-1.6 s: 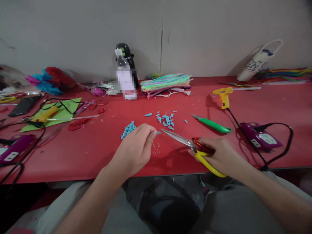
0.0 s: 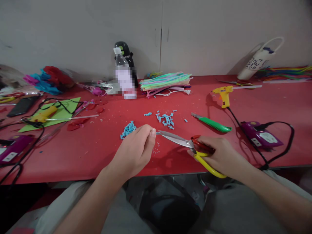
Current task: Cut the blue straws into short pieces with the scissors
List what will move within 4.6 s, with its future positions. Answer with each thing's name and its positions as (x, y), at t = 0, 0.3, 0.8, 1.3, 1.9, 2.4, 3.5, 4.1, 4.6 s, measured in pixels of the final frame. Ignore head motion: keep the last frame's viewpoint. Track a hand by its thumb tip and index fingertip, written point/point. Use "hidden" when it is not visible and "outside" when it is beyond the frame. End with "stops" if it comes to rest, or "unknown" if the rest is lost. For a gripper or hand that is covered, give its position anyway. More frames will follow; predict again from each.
scissors with yellow and red handles: (191, 145) (190, 146) (191, 145) (191, 145) (191, 146) (194, 140) (195, 136) (195, 136) (191, 140)
short blue straw piece: (157, 133) (158, 133) (157, 133) (158, 134) (157, 133) (147, 126) hidden hidden hidden
left hand: (153, 133)/(148, 144) (153, 132)/(148, 143) (153, 133)/(147, 145) (153, 133)/(146, 145) (153, 132)/(150, 143) (143, 127)/(141, 135) (156, 121)/(157, 122) (153, 124)/(153, 123) (145, 132)/(150, 132)
right hand: (194, 153)/(205, 153) (195, 154)/(205, 153) (193, 153)/(204, 153) (194, 154)/(204, 154) (194, 155)/(205, 154) (192, 148)/(207, 151) (191, 146)/(205, 146) (194, 145)/(208, 146) (196, 147)/(201, 148)

